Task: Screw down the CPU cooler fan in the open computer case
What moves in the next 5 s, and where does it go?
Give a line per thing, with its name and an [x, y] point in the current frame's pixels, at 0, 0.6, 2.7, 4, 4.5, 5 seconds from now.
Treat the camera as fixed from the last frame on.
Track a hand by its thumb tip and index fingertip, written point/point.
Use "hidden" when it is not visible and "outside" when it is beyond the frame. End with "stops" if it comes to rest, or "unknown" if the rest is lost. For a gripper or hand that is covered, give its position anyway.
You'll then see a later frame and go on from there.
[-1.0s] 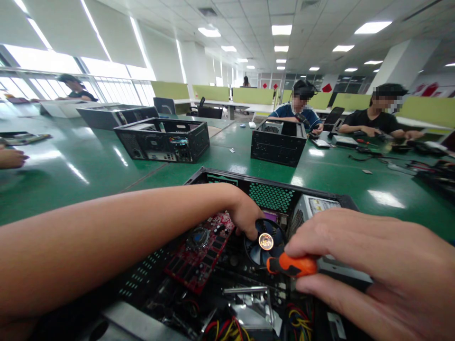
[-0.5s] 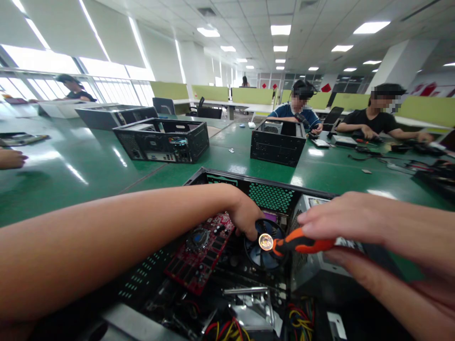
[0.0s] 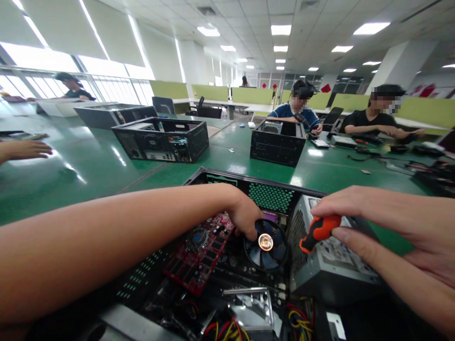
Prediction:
orange and black screwdriver: [305, 238] [312, 230] hidden [291, 271] [310, 246] [317, 232]

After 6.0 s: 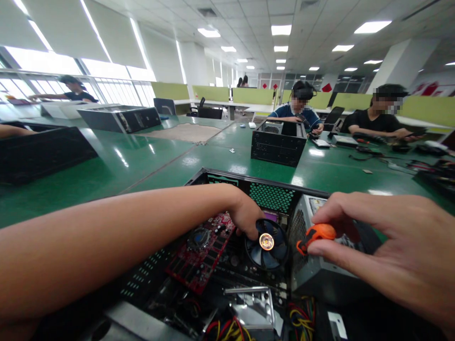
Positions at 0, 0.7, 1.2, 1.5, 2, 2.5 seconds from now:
orange and black screwdriver: [314, 238] [319, 239] [323, 240] [325, 238] [335, 230] [311, 221]
left hand: [249, 244]/[259, 244] [256, 244]/[263, 243] [254, 242]/[264, 242] [254, 242]/[265, 242] [257, 235]/[271, 230] [255, 237]/[263, 230]

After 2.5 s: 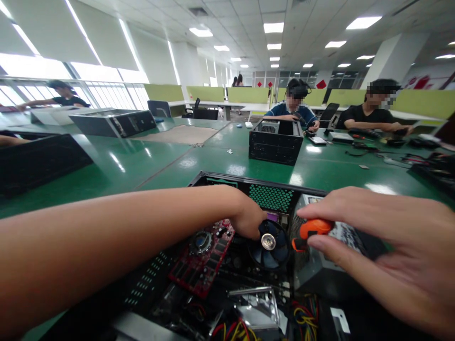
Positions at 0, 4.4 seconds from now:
right hand: [319, 239]/[300, 227] [313, 238]/[292, 235]

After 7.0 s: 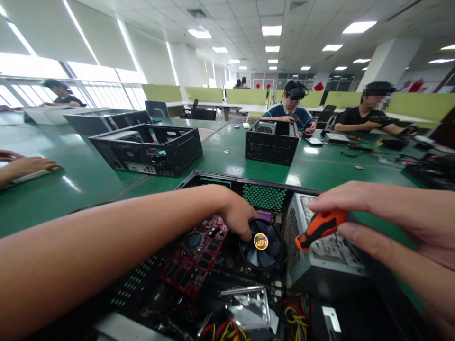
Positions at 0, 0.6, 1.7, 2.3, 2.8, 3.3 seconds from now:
orange and black screwdriver: [285, 240] [306, 223] [303, 226] [305, 225] [308, 233] [297, 230]

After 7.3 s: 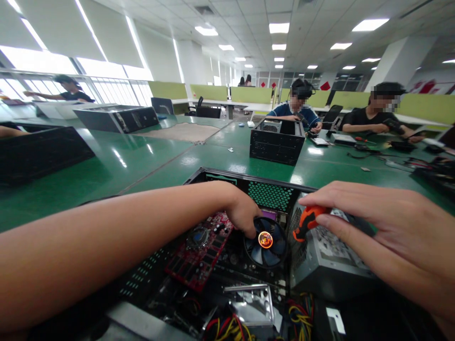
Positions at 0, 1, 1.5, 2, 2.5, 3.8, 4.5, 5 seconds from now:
orange and black screwdriver: [306, 223] [348, 228] [334, 229] [304, 256] [284, 251] hidden [310, 217] [317, 226]
left hand: [249, 242]/[258, 239] [260, 247]/[281, 229] [252, 249]/[276, 230] [240, 248]/[268, 232] [239, 247]/[265, 232] [241, 247]/[269, 235] [241, 251]/[267, 236] [238, 257]/[266, 238]
right hand: [317, 213]/[296, 213] [352, 224]/[351, 234] [339, 238]/[321, 220] [309, 260]/[300, 241] [303, 275]/[297, 254] unknown

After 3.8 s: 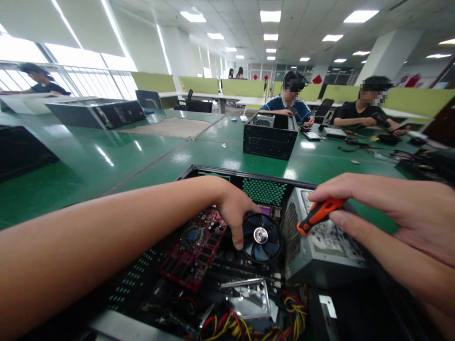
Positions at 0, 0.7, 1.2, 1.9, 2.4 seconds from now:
orange and black screwdriver: hidden [305, 220] [313, 231] [296, 252] [348, 239]
left hand: [234, 251]/[263, 235] [234, 256]/[261, 236] [231, 263]/[261, 239] [237, 255]/[263, 233] [263, 251]/[279, 229]

